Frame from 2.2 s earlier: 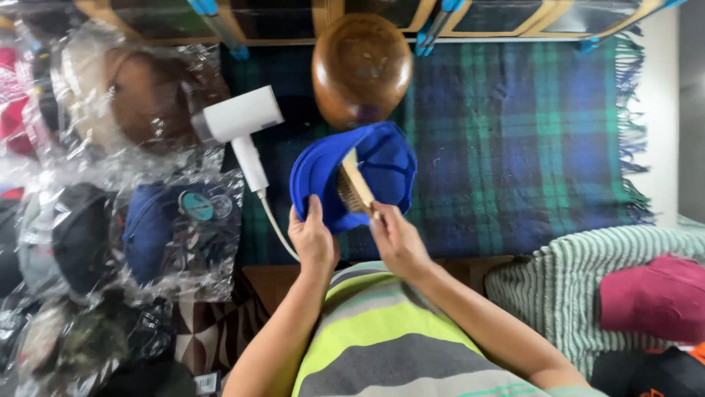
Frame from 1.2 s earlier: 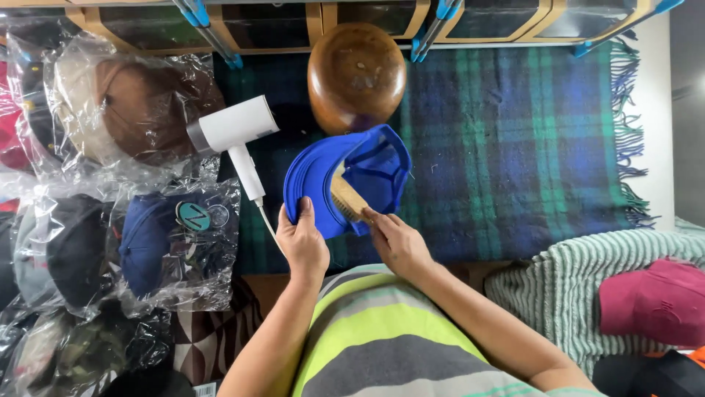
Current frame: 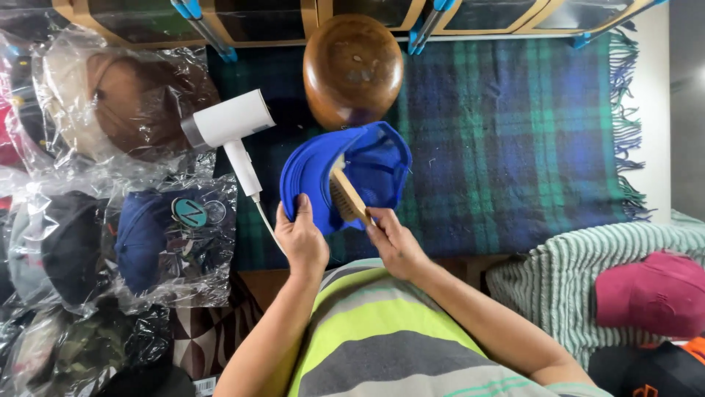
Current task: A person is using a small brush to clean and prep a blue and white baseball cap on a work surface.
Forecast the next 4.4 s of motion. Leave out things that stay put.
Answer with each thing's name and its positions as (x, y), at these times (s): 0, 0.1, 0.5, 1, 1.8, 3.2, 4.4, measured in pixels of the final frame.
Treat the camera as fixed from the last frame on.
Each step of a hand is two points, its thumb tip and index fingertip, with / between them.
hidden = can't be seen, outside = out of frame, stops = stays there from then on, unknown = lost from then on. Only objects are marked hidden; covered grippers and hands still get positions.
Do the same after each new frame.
blue and white baseball cap: (346, 179) (318, 178) (353, 199) (344, 173) (350, 171) (351, 170) (346, 184)
small wooden brush: (350, 198) (367, 211) (370, 126) (394, 121) (363, 216) (351, 223) (364, 180)
left hand: (304, 197)/(305, 197) (279, 191)/(282, 190) (321, 161)/(310, 160) (321, 149)/(317, 144) (337, 130)/(325, 116) (327, 138)/(321, 123) (344, 130)/(338, 122)
right hand: (371, 228)/(368, 213) (386, 230)/(387, 219) (380, 167)/(396, 147) (411, 158)/(410, 149) (389, 224)/(379, 221) (377, 236)/(371, 228) (395, 195)/(385, 194)

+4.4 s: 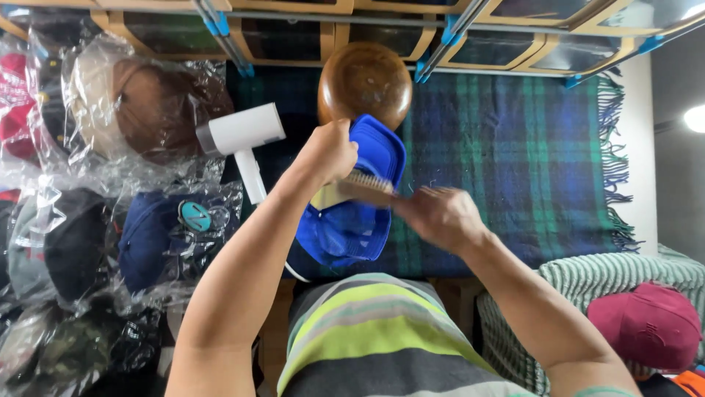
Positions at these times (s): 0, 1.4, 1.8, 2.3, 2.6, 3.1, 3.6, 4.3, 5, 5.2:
blue and white baseball cap: (352, 196) (348, 174) (355, 182) (342, 171) (351, 175) (356, 173) (355, 161) (362, 214) (377, 193) (371, 202)
small wooden brush: (372, 192) (389, 188) (374, 191) (378, 213) (386, 201) (362, 204) (400, 215) (415, 144) (372, 204) (397, 189)
left hand: (355, 145)/(349, 138) (307, 183)/(301, 170) (313, 194)/(308, 185) (302, 186)/(296, 177) (312, 181)/(303, 169) (334, 132)/(330, 113) (310, 140)/(305, 126) (325, 245)/(284, 217) (337, 215)/(336, 217) (330, 221)/(331, 225)
right hand: (401, 207)/(391, 206) (411, 216)/(405, 202) (387, 220)/(387, 209) (391, 236)/(392, 222) (402, 218)/(401, 209) (388, 223)/(380, 217) (405, 238)/(415, 240) (412, 174)/(426, 176) (396, 233)/(389, 220) (411, 206)/(409, 197)

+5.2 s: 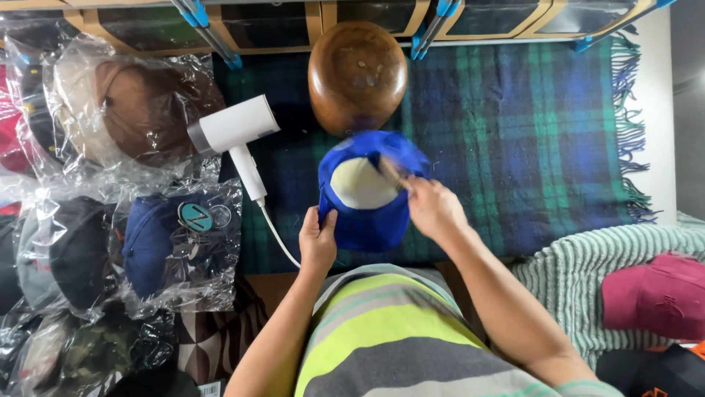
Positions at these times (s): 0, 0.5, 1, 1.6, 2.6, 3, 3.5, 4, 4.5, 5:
blue and white baseball cap: (370, 191) (366, 198) (371, 195) (370, 197) (362, 159) (338, 161) (353, 164) (350, 165) (381, 189) (377, 203)
small wooden brush: (397, 175) (346, 212) (361, 200) (394, 183) (416, 87) hidden (327, 262) (289, 314) hidden (331, 279)
left hand: (330, 213)/(331, 217) (331, 218)/(332, 222) (327, 219)/(328, 222) (329, 209)/(326, 212) (346, 199)/(313, 153) (303, 175)/(302, 170) (319, 166)/(312, 155) (315, 139)/(312, 124) (346, 208)/(334, 170) (343, 220)/(330, 183)
right hand: (412, 192)/(410, 183) (375, 213)/(373, 208) (388, 207)/(387, 196) (408, 197)/(404, 192) (408, 133)/(424, 127) (375, 213)/(374, 187) (371, 238)/(367, 236) (381, 245)/(373, 231) (385, 195)/(381, 178) (378, 218)/(372, 200)

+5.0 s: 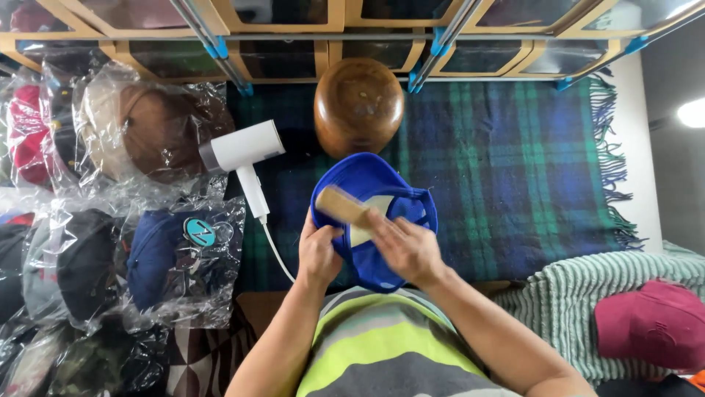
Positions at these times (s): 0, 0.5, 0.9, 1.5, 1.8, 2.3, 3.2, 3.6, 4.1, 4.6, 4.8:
blue and white baseball cap: (374, 221) (368, 228) (363, 223) (337, 207) (357, 211) (362, 207) (358, 113) (359, 116) (360, 139) (354, 188) (355, 190)
small wooden brush: (346, 208) (380, 172) (368, 198) (436, 206) (426, 190) stops
left hand: (342, 236)/(331, 200) (342, 236)/(322, 197) (328, 238)/(312, 208) (297, 206)/(287, 189) (316, 226)/(310, 218) (309, 270)/(316, 229) (319, 82)/(319, 68) (314, 85)/(318, 79) (308, 96)/(323, 94) (299, 150)/(313, 140) (302, 158)/(311, 143)
right hand: (376, 234)/(370, 216) (389, 209)/(394, 189) (380, 229)/(380, 214) (436, 215)/(442, 212) (414, 189)/(395, 202) (415, 172)/(416, 157) (391, 81)/(393, 72) (390, 70)/(381, 66) (407, 99)/(399, 103) (408, 151)/(400, 137) (407, 162)/(397, 144)

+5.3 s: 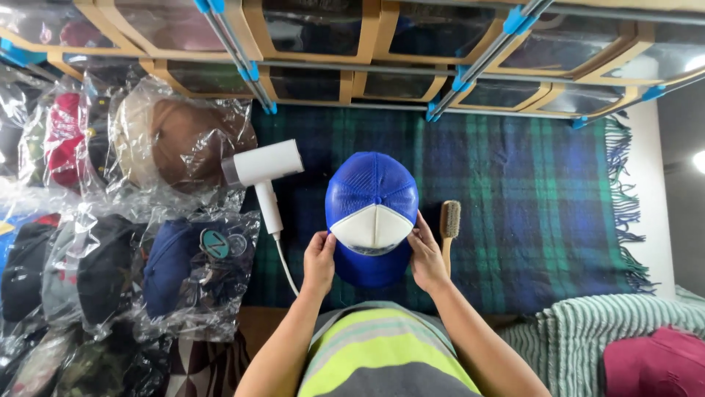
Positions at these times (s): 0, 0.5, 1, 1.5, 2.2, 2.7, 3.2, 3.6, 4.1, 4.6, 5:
small wooden brush: (448, 232) (448, 232) (448, 232) (448, 226) (417, 174) (432, 223) (431, 210) (408, 161) (433, 215) (424, 222) (433, 226)
left hand: (330, 235)/(335, 234) (365, 170)/(364, 153) (347, 165)/(347, 157) (371, 225)/(335, 191) (343, 201)/(341, 176) (347, 163)/(355, 156) (339, 159)/(352, 157) stops
right hand: (409, 230)/(416, 209) (375, 192)/(379, 160) (410, 172)/(403, 156) (441, 244)/(453, 241) (434, 196)/(428, 183) (434, 242)/(439, 227) (439, 237)/(444, 218) (424, 187)/(415, 177) (439, 242)/(440, 228) (427, 229)/(421, 226) (439, 256)/(442, 236)

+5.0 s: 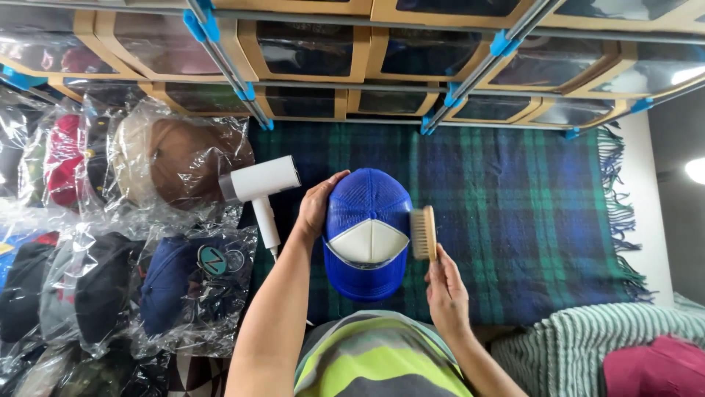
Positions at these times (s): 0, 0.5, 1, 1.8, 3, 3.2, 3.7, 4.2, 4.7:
small wooden brush: (426, 239) (414, 201) (423, 217) (421, 205) (394, 208) (382, 163) (378, 185) (332, 173) (348, 193)
left hand: (333, 178)/(347, 173) (332, 178)/(347, 172) (330, 177)/(345, 170) (332, 176)/(345, 170) (376, 226)/(383, 202) (377, 168)/(370, 174) (370, 193)/(365, 178) (322, 185)/(324, 180) (334, 210)/(329, 191)
right hand: (434, 267)/(437, 247) (424, 210)/(419, 204) (428, 234)/(422, 227) (429, 215)/(428, 211) (370, 241)/(371, 241) (370, 240)/(366, 228) (370, 237)/(367, 225) (373, 226)/(372, 223) (378, 216)/(380, 209)

